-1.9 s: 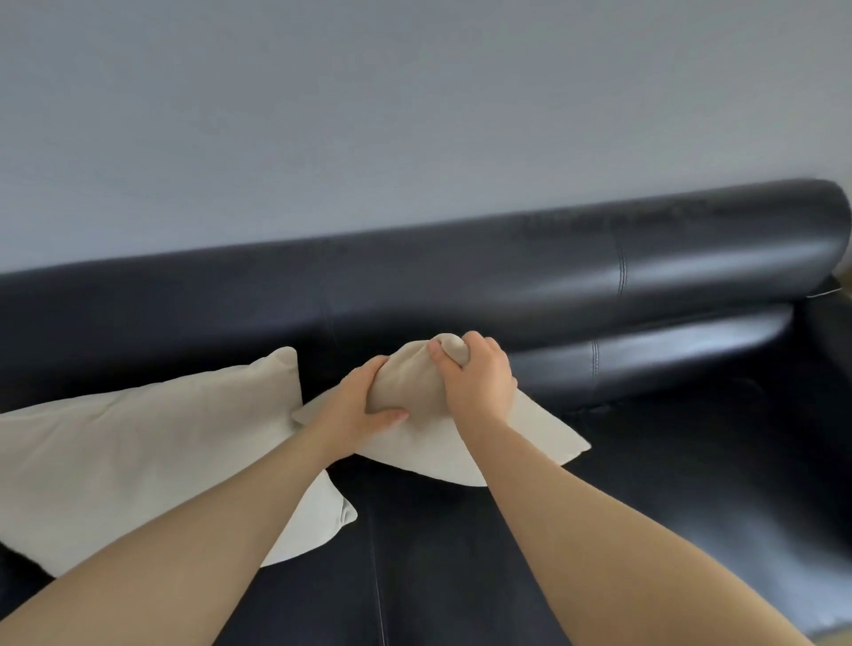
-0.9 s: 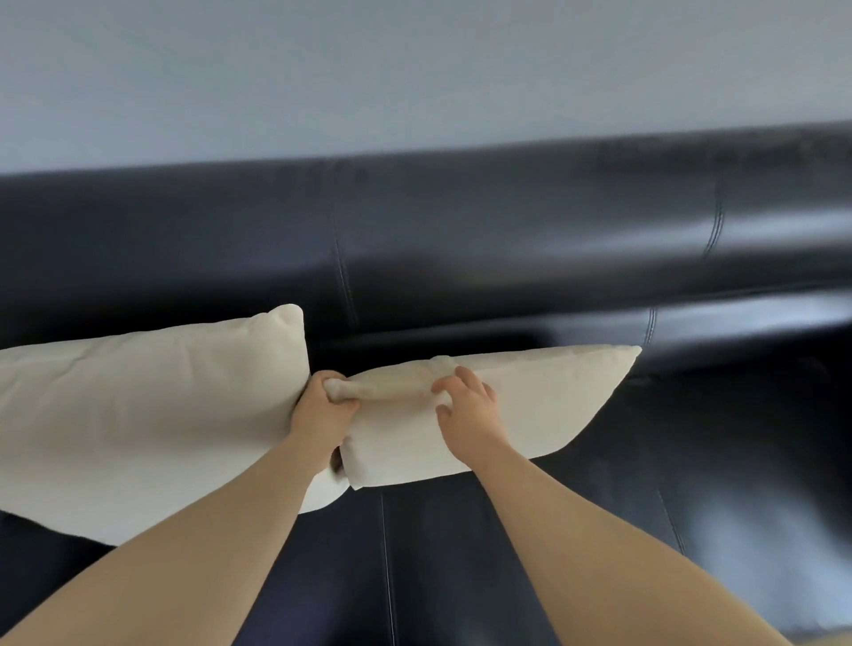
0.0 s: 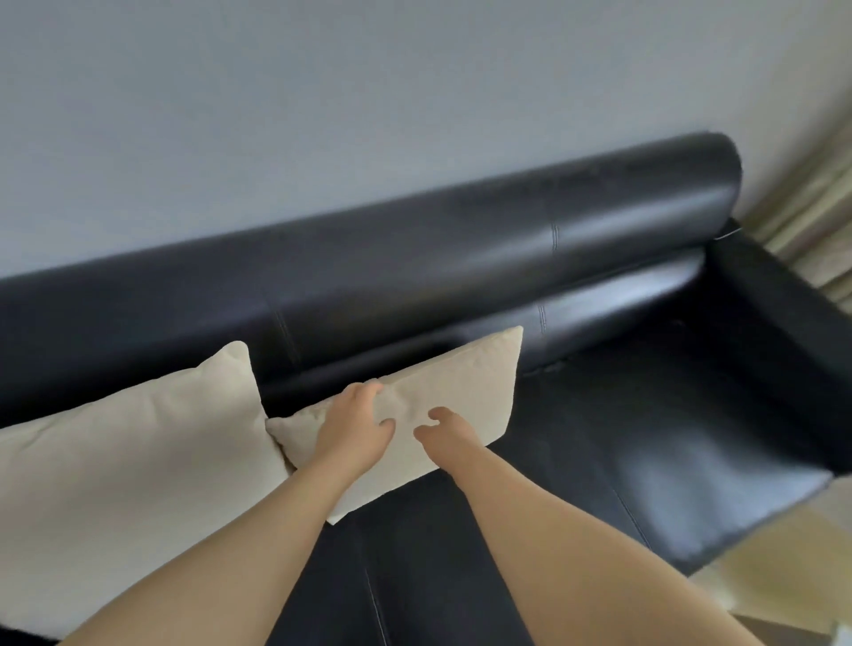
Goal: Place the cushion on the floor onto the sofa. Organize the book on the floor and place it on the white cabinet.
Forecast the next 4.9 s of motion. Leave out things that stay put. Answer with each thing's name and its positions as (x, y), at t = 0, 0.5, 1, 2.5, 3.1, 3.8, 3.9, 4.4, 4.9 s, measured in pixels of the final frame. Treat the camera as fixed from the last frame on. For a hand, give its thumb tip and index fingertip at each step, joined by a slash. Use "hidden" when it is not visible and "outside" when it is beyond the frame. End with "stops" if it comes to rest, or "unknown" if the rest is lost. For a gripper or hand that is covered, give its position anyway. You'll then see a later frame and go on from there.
cream cushion: (410, 413) (343, 502) (343, 502) hidden hidden hidden hidden hidden hidden
left hand: (388, 414)/(379, 381) (551, 559)/(557, 511) unknown
right hand: (422, 428)/(430, 409) (558, 574)/(575, 535) unknown

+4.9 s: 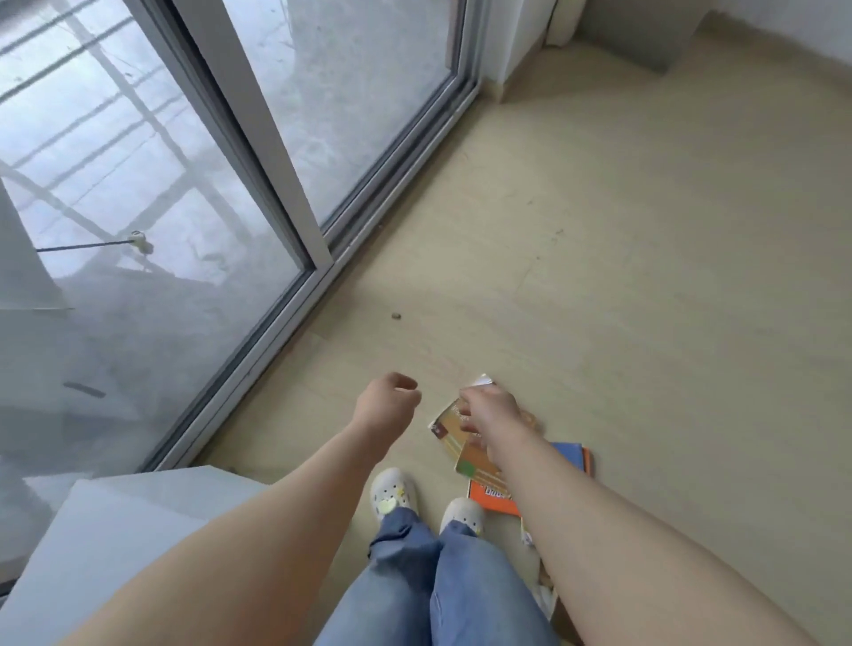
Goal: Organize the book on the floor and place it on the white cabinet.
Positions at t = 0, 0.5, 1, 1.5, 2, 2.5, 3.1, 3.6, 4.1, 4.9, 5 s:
blue and yellow textbook: (566, 459) (566, 459) (566, 459) (566, 459) (566, 459) (566, 459) (566, 459) (566, 459) (567, 505) (566, 493) (559, 480)
left hand: (411, 387)/(414, 380) (515, 444)/(516, 438) (521, 478)/(522, 474) (510, 452)/(512, 447) (532, 482)/(537, 478) (529, 477)/(527, 471) (493, 460)/(474, 434) (486, 464)/(487, 459) (468, 451)/(472, 445) (465, 452)/(464, 435) (468, 455)/(468, 438)
right hand: (460, 394)/(452, 394) (545, 462)/(540, 462) (544, 489)/(537, 491) (522, 450)/(518, 448) (554, 490)/(550, 492) (539, 493)/(537, 496) (525, 484)/(552, 468) (527, 487)/(555, 465) (524, 488)/(553, 471) (553, 474)/(558, 465) (541, 462)/(549, 450)

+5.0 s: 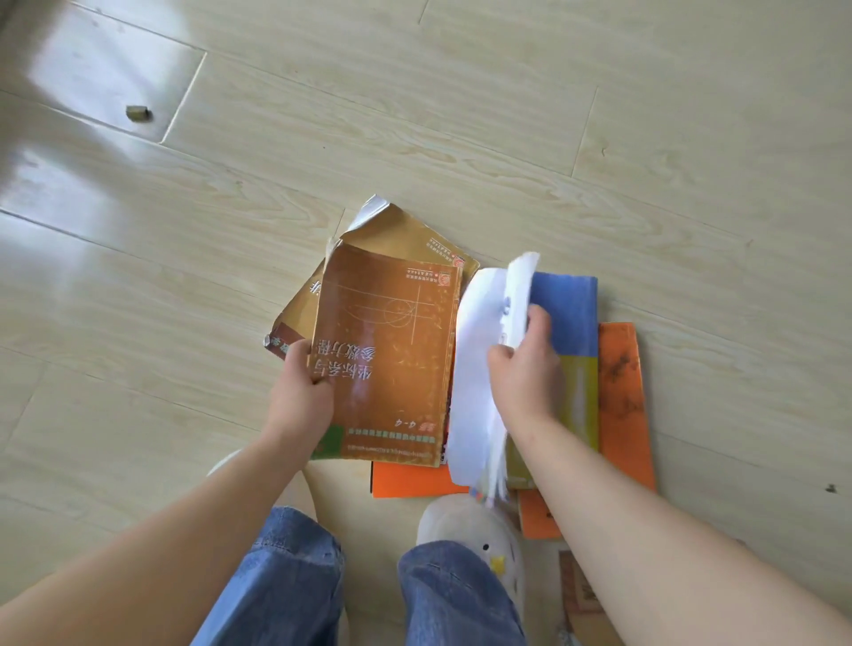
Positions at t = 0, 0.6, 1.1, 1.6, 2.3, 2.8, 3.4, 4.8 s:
orange-brown textbook with green corner: (383, 356) (376, 351) (394, 441) (300, 272) (337, 311) (346, 314) stops
blue and yellow textbook: (546, 373) (484, 363) (414, 295) (373, 344) (411, 379) (419, 378) (440, 476) (440, 476)
tan textbook with curled corner: (386, 236) (386, 236) (386, 236) (386, 236) (324, 278) (245, 155) (403, 338) (428, 350)
thick orange book with black calligraphy: (615, 420) (615, 420) (615, 420) (615, 420) (615, 420) (615, 420) (569, 419) (626, 404)
left hand: (322, 375)/(317, 337) (335, 379)/(343, 350) (308, 337)/(357, 352) (303, 364)/(303, 345) (321, 360)/(302, 368) (241, 208)/(227, 197) (420, 422)/(403, 438) (432, 426)/(459, 374)
right hand: (497, 343)/(510, 310) (506, 387)/(535, 393) (468, 315)/(469, 303) (463, 391)/(489, 368) (428, 386)/(463, 375) (444, 392)/(466, 379) (521, 394)/(550, 381) (555, 405)/(520, 364)

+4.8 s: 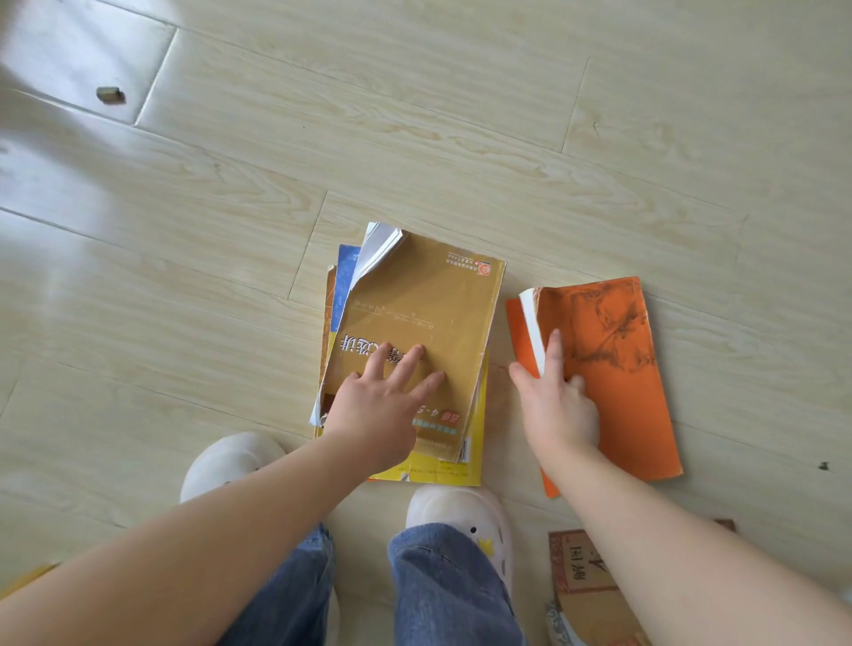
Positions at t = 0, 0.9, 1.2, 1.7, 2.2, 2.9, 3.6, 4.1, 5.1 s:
orange-brown textbook with green corner: (328, 320) (328, 320) (328, 320) (328, 320) (328, 320) (207, 299) hidden hidden hidden
blue and yellow textbook: (433, 468) (433, 468) (433, 468) (433, 468) (433, 468) (312, 488) hidden hidden hidden
thick orange book with black calligraphy: (596, 386) (555, 387) (557, 366) (514, 207) (403, 340) (296, 332) hidden hidden hidden
left hand: (420, 414)/(447, 361) (463, 400)/(474, 359) (446, 384)/(445, 339) (449, 287)/(442, 267) (384, 362)/(354, 362) (273, 358)/(282, 372) unknown
right hand: (545, 390)/(510, 350) (556, 394)/(593, 396) (583, 380)/(606, 382) (544, 272)/(572, 248) (421, 371)/(451, 376) (359, 346)/(366, 354) unknown

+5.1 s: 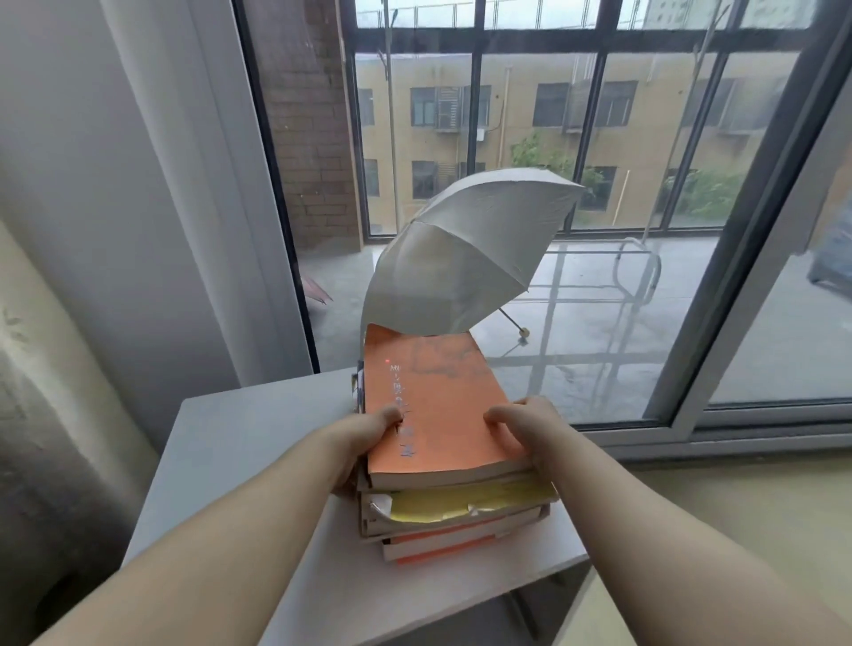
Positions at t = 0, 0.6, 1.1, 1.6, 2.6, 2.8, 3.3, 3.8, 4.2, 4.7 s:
blue and yellow textbook: (459, 501) (504, 587) (504, 587) hidden hidden hidden hidden hidden hidden hidden
bright orange book with bold white title: (459, 538) (462, 589) (462, 589) hidden hidden hidden hidden hidden hidden hidden
thick orange book with black calligraphy: (437, 406) (442, 410) (421, 453) hidden hidden hidden hidden hidden hidden hidden
left hand: (403, 409)/(402, 446) (488, 406)/(475, 381) outside unknown
right hand: (484, 415)/(493, 414) (530, 442)/(532, 444) outside outside unknown

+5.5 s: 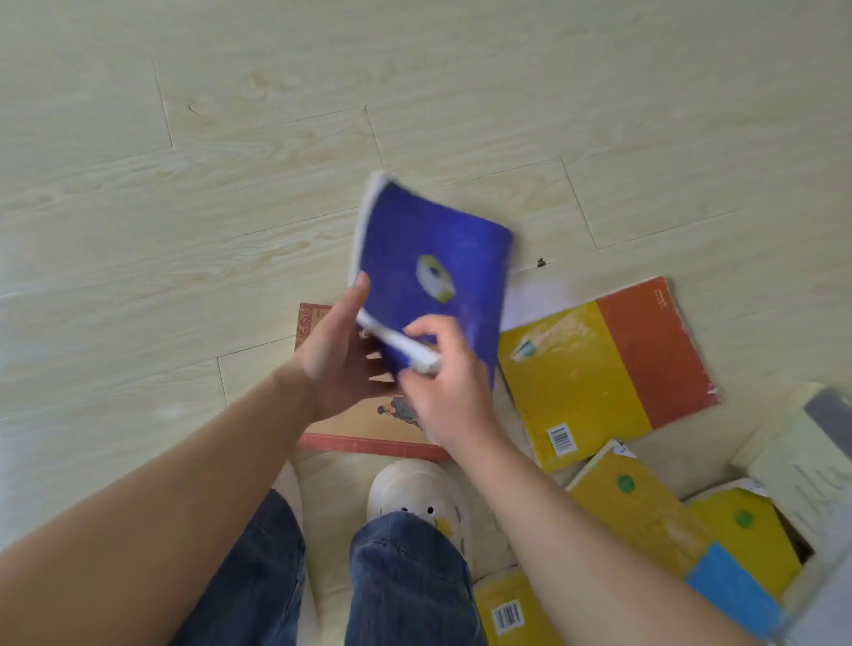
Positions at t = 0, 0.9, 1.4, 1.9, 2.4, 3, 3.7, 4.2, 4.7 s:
thick tan book with red borders: (366, 420) (366, 420) (366, 420) (366, 420) (473, 357) (297, 240) hidden hidden hidden
dark blue book with ring logo: (433, 280) (380, 337) (355, 349) (377, 234) (370, 244) (87, 93) hidden hidden hidden
yellow and red-orange textbook: (606, 373) (606, 360) (455, 304) (372, 354) (372, 363) (100, 287) hidden hidden hidden
left hand: (386, 294)/(411, 322) (314, 382)/(327, 366) (294, 330)/(333, 354) (354, 382)/(294, 343) (340, 374)/(322, 380) (155, 307)/(154, 334) unknown
right hand: (401, 367)/(399, 336) (567, 410)/(560, 414) (461, 379)/(462, 368) (424, 397)/(461, 384) (437, 374)/(475, 381) (311, 290)/(373, 293) unknown

